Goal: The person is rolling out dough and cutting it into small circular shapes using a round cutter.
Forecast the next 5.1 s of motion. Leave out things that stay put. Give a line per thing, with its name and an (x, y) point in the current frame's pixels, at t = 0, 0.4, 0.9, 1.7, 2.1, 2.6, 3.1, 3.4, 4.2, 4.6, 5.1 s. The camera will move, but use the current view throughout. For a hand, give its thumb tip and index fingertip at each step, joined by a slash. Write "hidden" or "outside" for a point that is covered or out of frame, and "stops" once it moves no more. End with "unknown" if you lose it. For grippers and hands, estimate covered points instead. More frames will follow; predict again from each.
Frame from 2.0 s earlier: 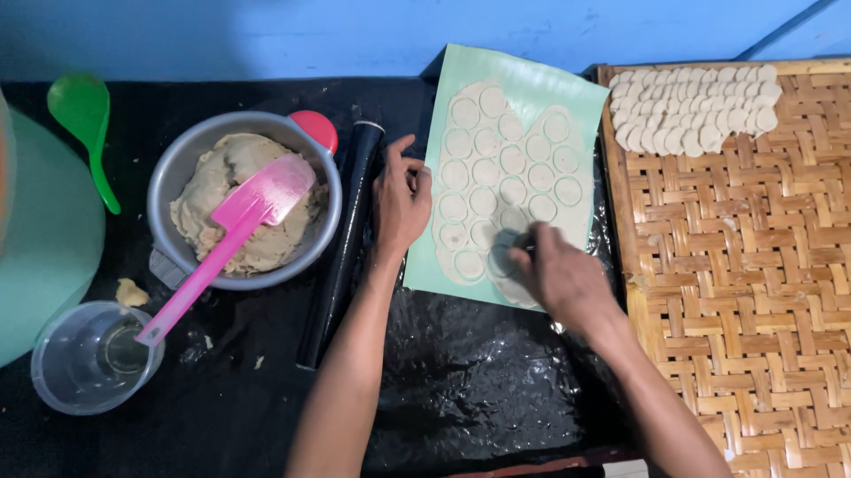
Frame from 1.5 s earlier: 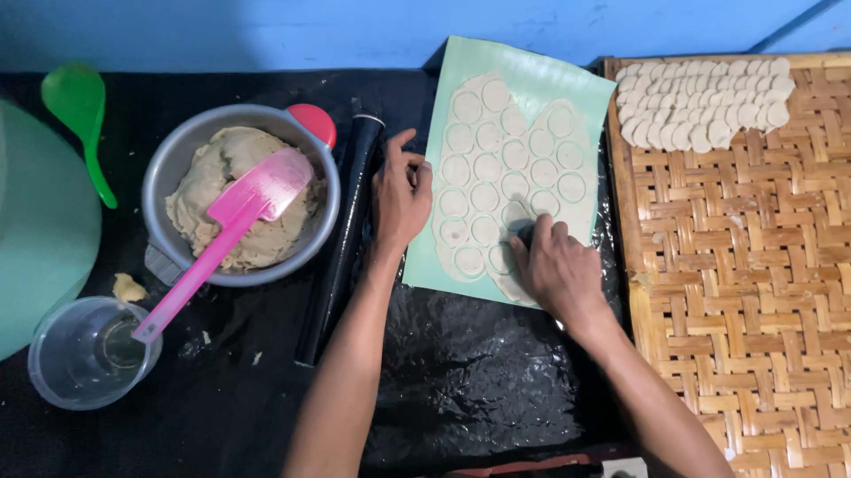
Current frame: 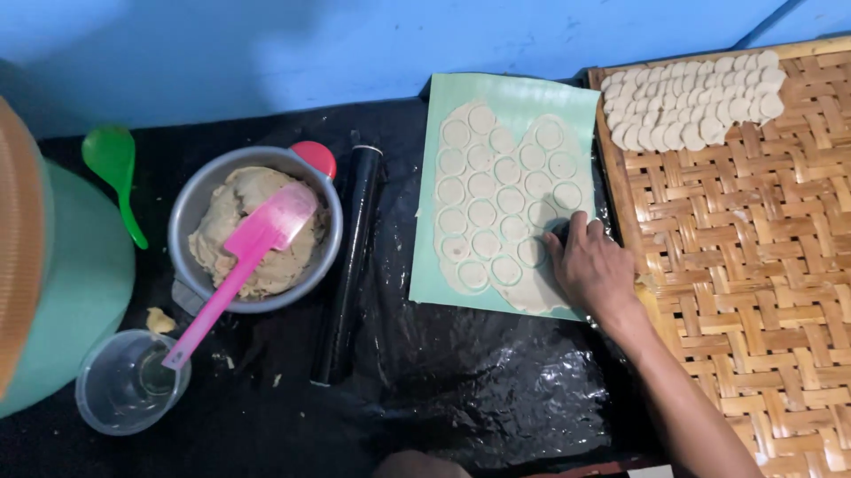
black round cutter: (558, 231) (557, 224) (559, 236) (535, 291) (514, 300) (514, 296) (549, 288) (543, 288) (580, 273) (595, 255) (605, 292)
left hand: (411, 213)/(380, 181) (420, 219)/(380, 189) (425, 216)/(385, 196) (455, 312)/(398, 280) (459, 324)/(406, 290) (458, 324)/(405, 290) (459, 328)/(407, 292) (459, 329)/(406, 291) (459, 326)/(407, 290) (458, 328)/(405, 291) (438, 270)/(411, 252)
right hand: (545, 236)/(577, 232) (545, 232)/(577, 224) (547, 242)/(580, 237) (525, 302)/(551, 277) (500, 310)/(531, 298) (515, 307)/(541, 293) (535, 300)/(562, 281) (534, 296)/(564, 282) (568, 284)/(597, 264) (577, 262)/(610, 248) (590, 294)/(624, 279)

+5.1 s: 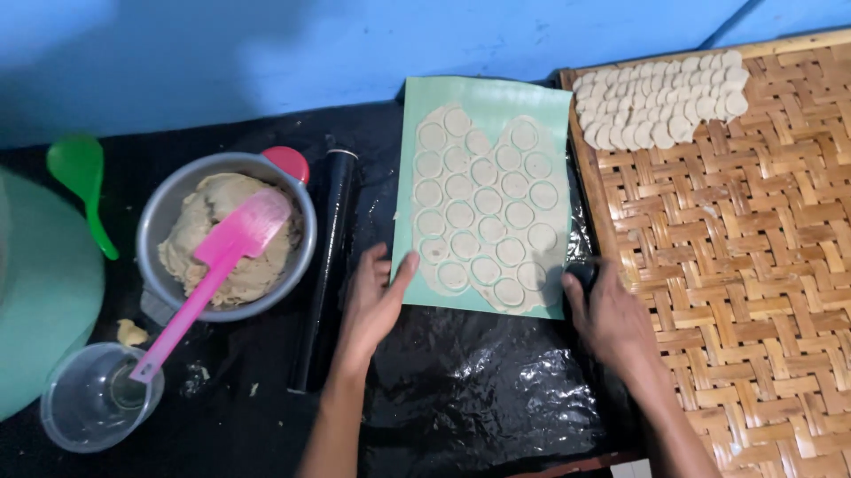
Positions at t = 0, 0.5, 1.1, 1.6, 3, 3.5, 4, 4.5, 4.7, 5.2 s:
black round cutter: (581, 275) (570, 294) (536, 156) (509, 94) stops
green sheet with rolled dough: (484, 198) (479, 209) (472, 241) (484, 242) (484, 222) (489, 224) (487, 230) stops
pink spatula: (222, 268) (222, 268) (222, 268) (222, 268) (570, 243) (562, 242) (557, 244) (552, 241) (546, 243) (541, 242)
small dough disc: (484, 171) (484, 171) (484, 171) (484, 171) (484, 171) (484, 171) (484, 171) (484, 171) (488, 204) (486, 203)
left hand: (416, 262)/(389, 248) (393, 189)/(404, 198) (382, 232)/(391, 222) (391, 237)/(409, 231) (395, 194)/(418, 178) (396, 184)/(429, 174) (395, 184)/(429, 175) (402, 189)/(425, 180) stops
right hand: (566, 278)/(598, 262) (561, 296)/(589, 284) (525, 171)/(552, 145) (341, 276)/(314, 229) (580, 278)/(590, 259) (574, 273)/(578, 251) (569, 271)/(572, 250) (560, 263)/(566, 247) (555, 265)/(559, 251) (552, 264)/(551, 252)

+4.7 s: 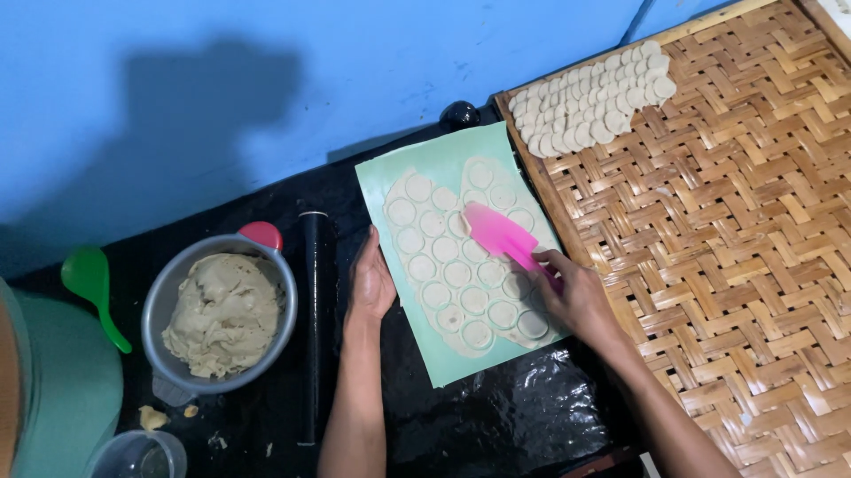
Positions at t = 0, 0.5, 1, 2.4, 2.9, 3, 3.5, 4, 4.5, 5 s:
pink spatula: (523, 251) (518, 251) (579, 229) (587, 236) (587, 250) (589, 248) (584, 242) (700, 153) (697, 150) (586, 221)
small dough disc: (459, 223) (455, 223) (518, 189) hidden hidden hidden hidden hidden hidden hidden
small dough disc: (520, 220) (520, 220) (520, 220) (520, 220) (520, 220) (520, 220) (525, 202) (663, 104) (653, 105) hidden
right hand: (533, 272)/(537, 257) (531, 272)/(531, 260) (595, 253)/(591, 249) (595, 260)/(604, 241) (599, 277)/(606, 262) (600, 271)/(608, 263) (598, 268)/(595, 264) (702, 173)/(716, 168) (702, 171)/(715, 163) (602, 248)/(608, 230)

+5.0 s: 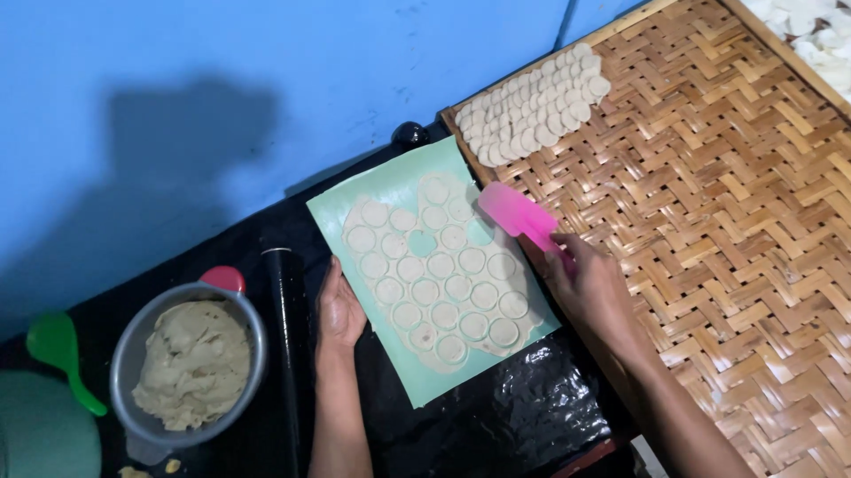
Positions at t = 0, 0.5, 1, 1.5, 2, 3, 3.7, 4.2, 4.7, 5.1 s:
pink spatula: (536, 228) (521, 252) (515, 256) (578, 200) (634, 139) (513, 257) (498, 279) (527, 240) (643, 134) (644, 135)
small dough disc: (453, 238) (453, 238) (455, 239) (522, 160) (596, 97) hidden hidden hidden hidden hidden
small dough disc: (440, 266) (440, 266) (440, 266) (440, 266) (440, 266) (440, 266) (438, 266) (472, 211) (603, 93) (600, 98)
right hand: (552, 254)/(556, 235) (537, 281)/(537, 255) (531, 278)/(531, 263) (591, 225)/(589, 221) (635, 162)/(642, 157) (530, 284)/(532, 263) (520, 301)/(517, 283) (546, 269)/(542, 262) (642, 159)/(652, 152) (644, 156)/(656, 147)

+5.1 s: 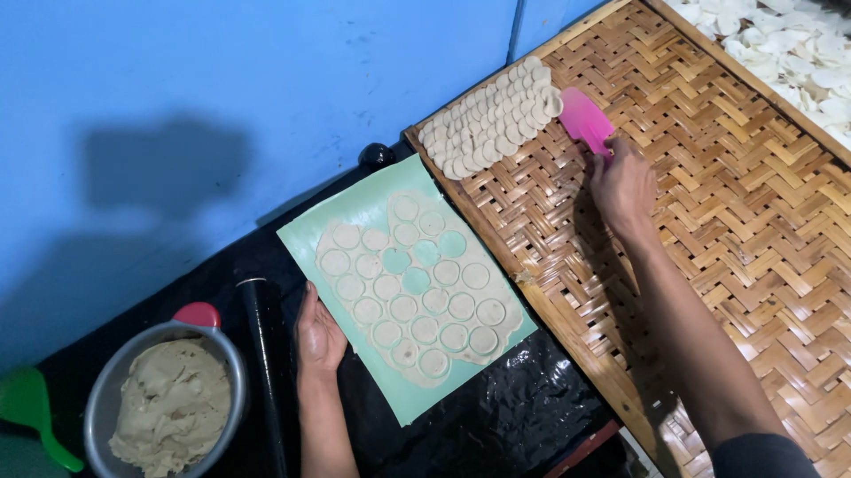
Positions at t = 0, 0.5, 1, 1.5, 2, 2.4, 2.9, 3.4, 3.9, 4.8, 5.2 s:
pink spatula: (597, 135) (539, 180) (445, 286) (446, 297) (452, 282) (442, 270) (430, 278) (463, 267) (442, 286) (534, 218) (515, 203)
small dough disc: (386, 285) (386, 285) (386, 285) (386, 285) (386, 285) (386, 285) (386, 285) (386, 285) (386, 285) (479, 186) (463, 175)
right hand: (599, 156)/(609, 146) (554, 207)/(555, 192) (470, 312)/(466, 289) (476, 319)/(469, 299) (477, 311)/(473, 290) (471, 289)/(463, 273) (470, 297)/(452, 278) (482, 293)/(485, 278) (465, 304)/(460, 290) (551, 243)/(552, 240) (529, 222)/(532, 218)

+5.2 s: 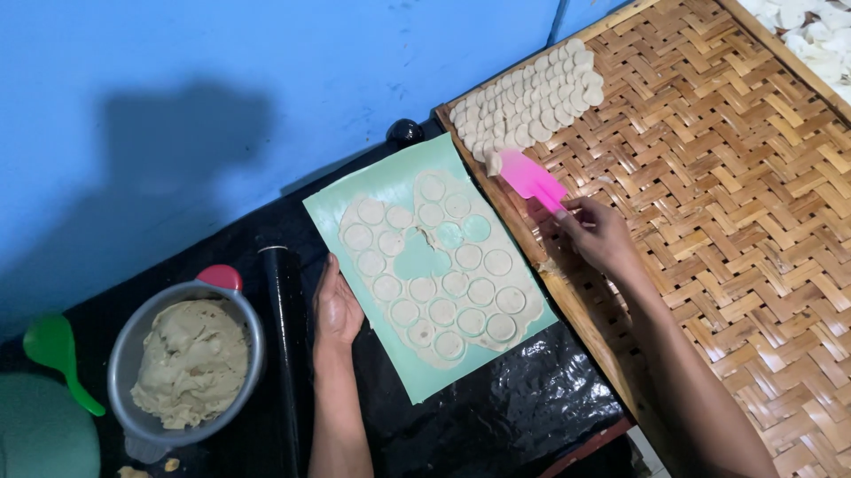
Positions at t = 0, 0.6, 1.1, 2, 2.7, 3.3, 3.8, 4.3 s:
pink spatula: (547, 194) (552, 183) (449, 278) (443, 289) (465, 268) (547, 185) (558, 178) (435, 265)
small dough disc: (387, 287) (387, 287) (387, 287) (387, 287) (404, 253) (497, 150) (491, 158) (491, 158)
right hand: (560, 214)/(562, 211) (568, 212)/(571, 191) (474, 306)/(468, 281) (467, 325)/(460, 291) (492, 295)/(484, 284) (554, 208)/(562, 197) (571, 209)/(576, 191) (461, 294)/(458, 269)

